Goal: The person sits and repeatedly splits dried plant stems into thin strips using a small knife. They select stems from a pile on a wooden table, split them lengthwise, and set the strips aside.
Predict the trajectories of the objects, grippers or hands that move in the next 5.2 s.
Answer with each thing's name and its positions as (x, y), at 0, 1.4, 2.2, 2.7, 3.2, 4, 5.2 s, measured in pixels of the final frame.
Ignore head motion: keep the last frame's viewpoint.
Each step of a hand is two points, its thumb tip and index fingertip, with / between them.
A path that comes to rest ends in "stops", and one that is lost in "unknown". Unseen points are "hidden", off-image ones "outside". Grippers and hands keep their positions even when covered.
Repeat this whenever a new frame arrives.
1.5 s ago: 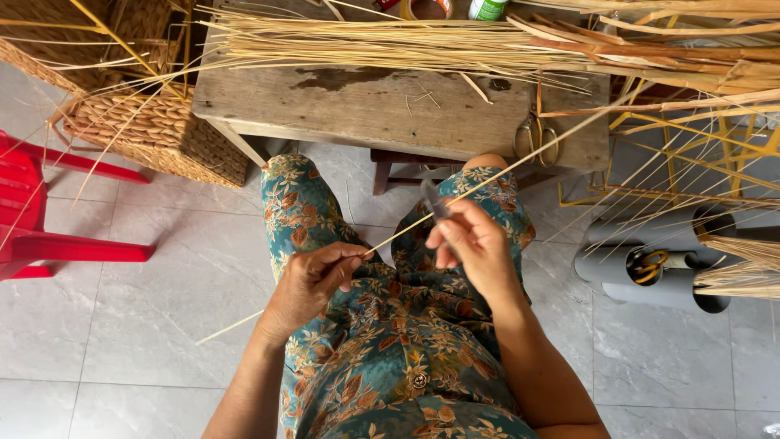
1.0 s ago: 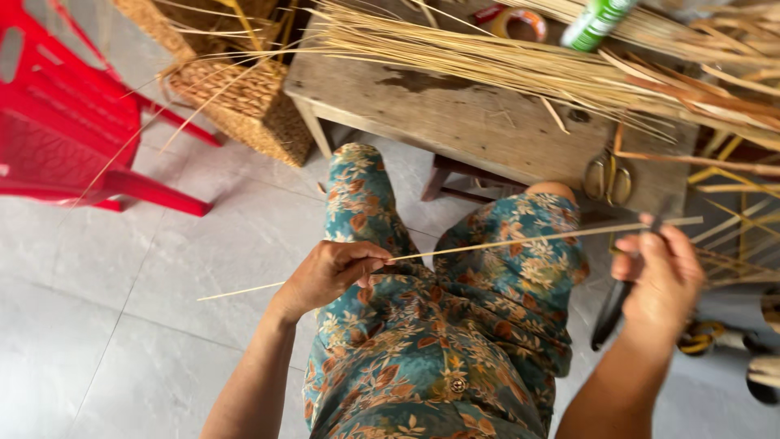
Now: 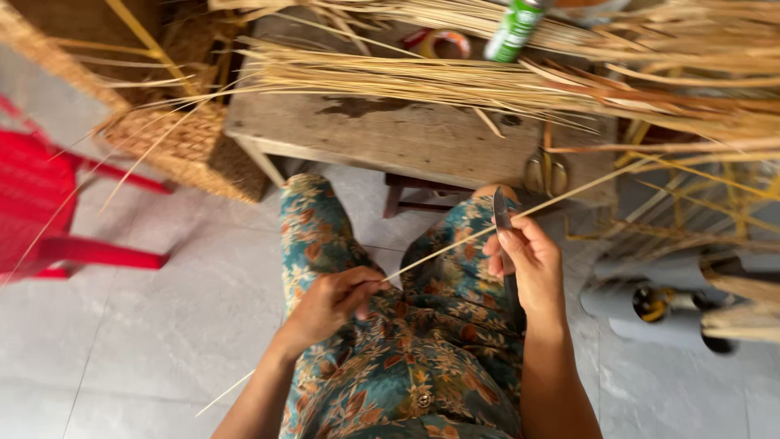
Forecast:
small black-handled knife: (506, 250) (489, 258) (430, 302) (443, 261) (438, 251) (568, 242) (462, 255)
long pale plant strip: (433, 255) (433, 244) (116, 186) (408, 230) (441, 220) (391, 256) (429, 231)
left hand: (374, 287)/(386, 285) (363, 282)/(372, 285) (97, 206)/(100, 201) (374, 263)/(387, 257) (374, 265)/(386, 257) (331, 279)/(341, 274) (369, 266)/(380, 253)
right hand: (502, 232)/(494, 224) (486, 227)/(478, 216) (432, 287)/(409, 264) (438, 236)/(424, 217) (433, 247)/(426, 223) (580, 204)/(575, 194) (458, 252)/(461, 208)

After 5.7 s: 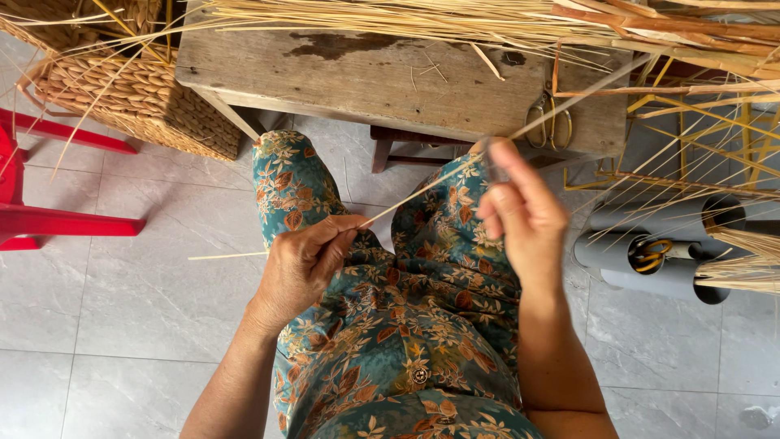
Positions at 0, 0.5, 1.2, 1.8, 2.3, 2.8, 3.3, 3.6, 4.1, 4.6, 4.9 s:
small black-handled knife: (500, 195) (443, 242) (557, 195) (629, 196) (634, 202) (554, 217) (584, 204) (572, 222) (501, 221) (493, 243) (529, 236)
long pale plant strip: (414, 195) (442, 205) (383, 240) (366, 229) (338, 219) (374, 225) (362, 244) (355, 238) (371, 242) (394, 241) (388, 245)
left hand: (352, 235)/(364, 223) (375, 248)/(395, 254) (332, 266)/(352, 260) (305, 265)/(322, 249) (296, 255)/(314, 243) (328, 253)/(346, 245) (314, 267)/(331, 255) (308, 263)/(326, 252) (361, 257)/(373, 230) (434, 240)/(448, 224) (422, 242)/(434, 228)
right hand: (500, 187)/(506, 149) (440, 239)/(431, 209) (569, 161)/(566, 148) (661, 172)/(660, 161) (654, 175)/(652, 158) (556, 200)/(574, 167) (605, 169)/(618, 149) (587, 190)/(598, 155) (497, 221)/(496, 187) (486, 244)/(483, 211) (530, 224)/(530, 192)

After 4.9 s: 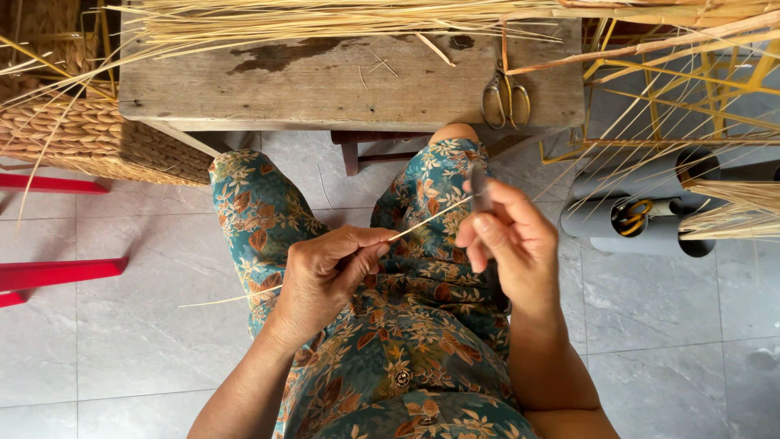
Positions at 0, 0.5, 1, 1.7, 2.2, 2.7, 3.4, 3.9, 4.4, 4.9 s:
small black-handled knife: (486, 226) (440, 241) (510, 222) (506, 221) (482, 230) (461, 233) (435, 254) (466, 235) (434, 242) (482, 233)
long pale plant strip: (347, 256) (338, 261) (327, 263) (334, 267) (338, 267) (365, 256) (366, 255) (362, 252) (407, 233) (410, 224)
right hand: (485, 214)/(480, 182) (434, 244)/(429, 212) (501, 208)/(504, 169) (500, 206)/(493, 175) (483, 211)/(477, 184) (444, 235)/(442, 200) (438, 247)/(431, 207) (461, 231)/(458, 187) (434, 237)/(425, 207) (478, 227)/(477, 181)

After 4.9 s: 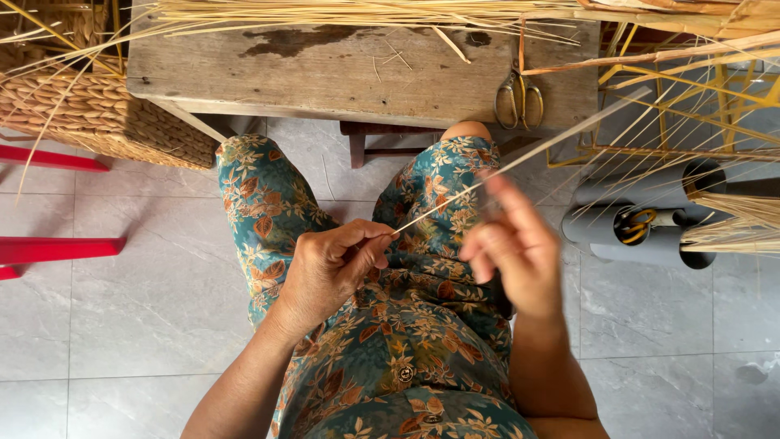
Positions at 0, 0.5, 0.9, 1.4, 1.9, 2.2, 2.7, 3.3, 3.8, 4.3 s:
small black-handled knife: (494, 232) (496, 218) (535, 218) (533, 230) (493, 225) (553, 209) (429, 210) (420, 205) (419, 202) (415, 202)
long pale plant strip: (420, 218) (390, 246) (378, 253) (355, 229) (392, 223) (345, 213) (332, 70) stops
left hand: (384, 242)/(391, 232) (370, 260)/(381, 251) (354, 266)/(365, 254) (355, 239)/(361, 226) (359, 243)/(365, 233) (322, 227)/(326, 215) (322, 73)/(326, 70) (339, 63)/(338, 48) (391, 25)/(390, 18) (387, 21)/(388, 8)
right hand: (490, 225)/(492, 179) (491, 210)/(484, 185) (535, 195)/(530, 173) (527, 211)/(546, 158) (488, 201)/(485, 175) (562, 170)/(568, 141) (417, 176)/(408, 155) (408, 174)/(398, 159) (402, 172)/(393, 154) (400, 173)/(390, 156)

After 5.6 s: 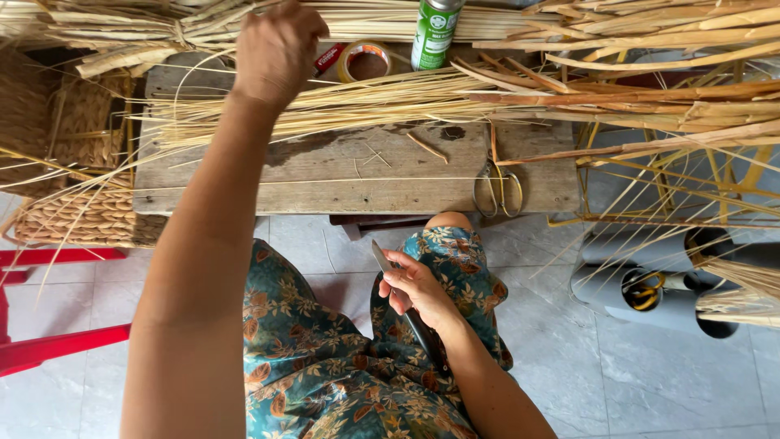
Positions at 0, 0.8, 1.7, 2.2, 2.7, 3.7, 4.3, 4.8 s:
small black-handled knife: (408, 305) (411, 306) (544, 350) (542, 341) (581, 316) (541, 279) (488, 353) (427, 365)
long pale plant strip: (311, 40) hidden (420, 292) (420, 295) (326, 260) (338, 279) (380, 330) (411, 345)
thin short plant sliver: hidden hidden (546, 303) (544, 308) (592, 225) (545, 172) (546, 197) (546, 197)
left hand: (315, 29)/(315, 34) outside (420, 307)/(417, 297) (416, 313)/(416, 309) (316, 291)/(332, 281) (324, 312)/(335, 293) (355, 362)/(371, 344) (347, 400)/(358, 370)
right hand: (387, 273)/(378, 253) (387, 273)/(380, 257) (534, 317)/(514, 303) (512, 304)/(508, 301) (617, 279)/(614, 278) (557, 221)/(564, 217) (487, 343)/(483, 293) (415, 364)/(413, 335)

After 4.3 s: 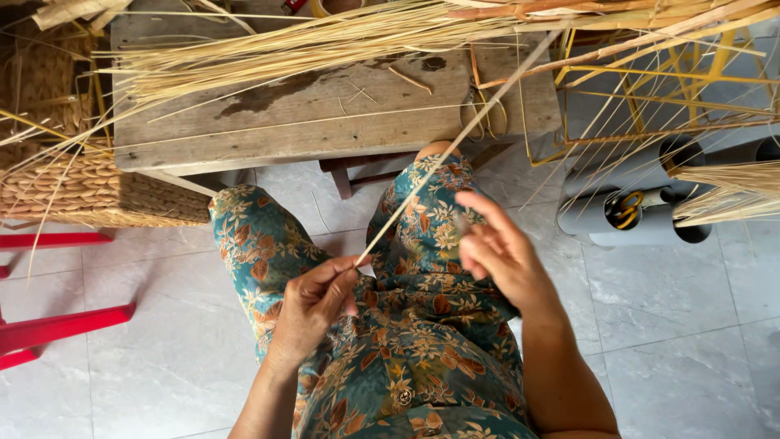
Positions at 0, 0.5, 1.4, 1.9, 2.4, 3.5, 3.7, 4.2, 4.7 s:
small black-handled knife: (473, 250) (418, 268) (513, 253) (566, 248) (405, 272) (561, 239) (502, 265) (420, 257) (502, 242)
long pale plant strip: (372, 246) (401, 251) (368, 284) (353, 270) (402, 243) (372, 260) (356, 227) (419, 228) (376, 268)
left hand: (351, 277)/(364, 261) (346, 303)/(354, 279) (332, 311)/(339, 297) (307, 300)/(316, 291) (362, 278)/(366, 268) (306, 298)/(312, 292) (321, 273)/(327, 252) (355, 275)/(355, 269) (329, 300)/(332, 297)
right hand: (471, 239)/(463, 198) (406, 268)/(403, 243) (501, 216)/(499, 201) (582, 192)/(584, 180) (397, 265)/(389, 244) (577, 179)/(576, 164) (496, 224)/(492, 188) (410, 245)/(399, 231) (502, 196)/(494, 188)

